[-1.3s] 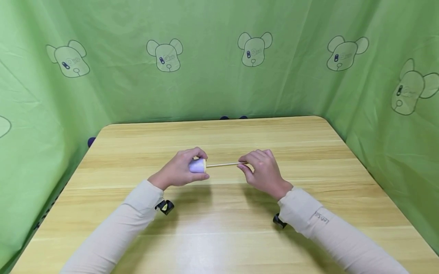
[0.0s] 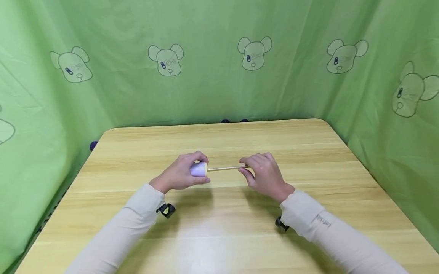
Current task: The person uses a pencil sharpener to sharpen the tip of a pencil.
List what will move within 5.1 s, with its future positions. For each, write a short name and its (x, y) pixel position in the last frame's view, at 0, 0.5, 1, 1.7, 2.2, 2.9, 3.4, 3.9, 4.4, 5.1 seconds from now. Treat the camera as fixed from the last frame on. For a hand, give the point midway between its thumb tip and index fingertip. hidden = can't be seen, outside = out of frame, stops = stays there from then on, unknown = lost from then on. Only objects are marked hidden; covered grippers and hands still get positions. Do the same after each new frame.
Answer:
purple pencil sharpener: (199, 170) (200, 170) (199, 169) (198, 170) (198, 170) (201, 178) (196, 164) stops
left hand: (220, 172) (221, 172) (220, 169) (218, 171) (217, 173) (220, 178) (216, 166) stops
right hand: (250, 166) (250, 166) (251, 161) (252, 162) (252, 166) (254, 175) (248, 157) stops

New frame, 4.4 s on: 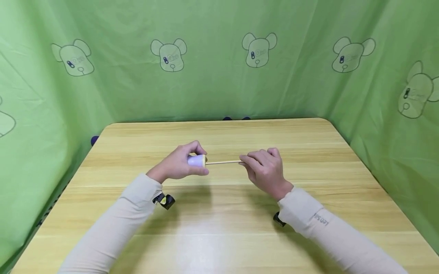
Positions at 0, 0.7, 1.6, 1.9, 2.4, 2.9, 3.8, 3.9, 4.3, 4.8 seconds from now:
right hand: (250, 157) (249, 158) (248, 158) (250, 158) (250, 161) (250, 166) (248, 162) (250, 159) (249, 162) (251, 156)

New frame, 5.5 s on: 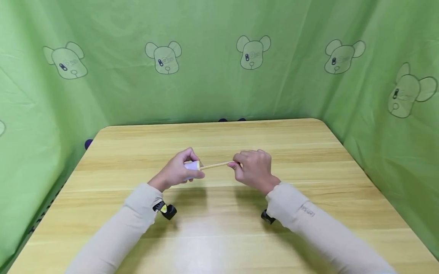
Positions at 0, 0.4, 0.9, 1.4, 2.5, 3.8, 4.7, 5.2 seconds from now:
right hand: (242, 161) (247, 170) (244, 157) (250, 161) (244, 167) (248, 172) (245, 165) (243, 164)

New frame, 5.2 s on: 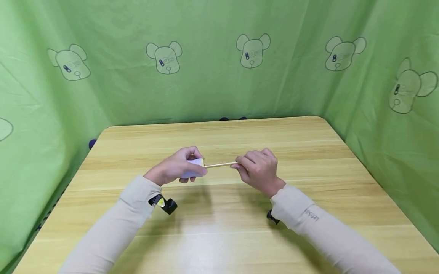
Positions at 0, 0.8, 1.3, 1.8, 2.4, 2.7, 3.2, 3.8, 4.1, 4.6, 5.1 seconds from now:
purple pencil sharpener: (193, 167) (199, 168) (202, 170) (200, 166) (198, 160) (195, 166) (198, 167) (201, 166) (198, 163) (193, 165) (195, 167)

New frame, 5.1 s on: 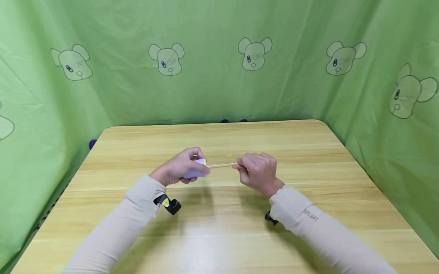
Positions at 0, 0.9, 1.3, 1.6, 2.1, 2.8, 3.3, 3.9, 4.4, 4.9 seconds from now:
purple pencil sharpener: (196, 168) (202, 173) (202, 171) (201, 163) (194, 171) (196, 172) (195, 173) (199, 173) (203, 177) (196, 164)
yellow wooden pencil: (228, 164) (230, 168) (231, 165) (232, 160) (227, 166) (229, 166) (228, 167) (230, 171) (231, 175) (227, 162)
left hand: (217, 168) (219, 173) (220, 171) (221, 166) (216, 167) (219, 168) (218, 170) (220, 172) (221, 178) (216, 166)
right hand: (248, 163) (249, 168) (248, 166) (247, 158) (247, 164) (251, 161) (249, 163) (250, 170) (253, 172) (245, 159)

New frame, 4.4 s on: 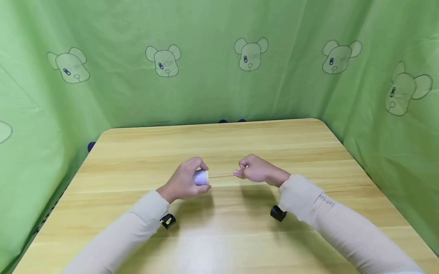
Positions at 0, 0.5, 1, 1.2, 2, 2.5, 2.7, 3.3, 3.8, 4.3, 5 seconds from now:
purple pencil sharpener: (200, 177) (193, 164) (189, 169) (191, 170) (196, 165) (193, 170) stops
yellow wooden pencil: (228, 175) (224, 162) (223, 165) (223, 167) (227, 163) (226, 166) (226, 166) (226, 169) stops
left hand: (218, 178) (213, 165) (211, 165) (212, 169) (216, 167) (215, 166) (214, 167) (214, 170) (215, 171) stops
right hand: (251, 171) (242, 158) (244, 165) (243, 165) (246, 160) (247, 162) (246, 164) (246, 167) (246, 170) stops

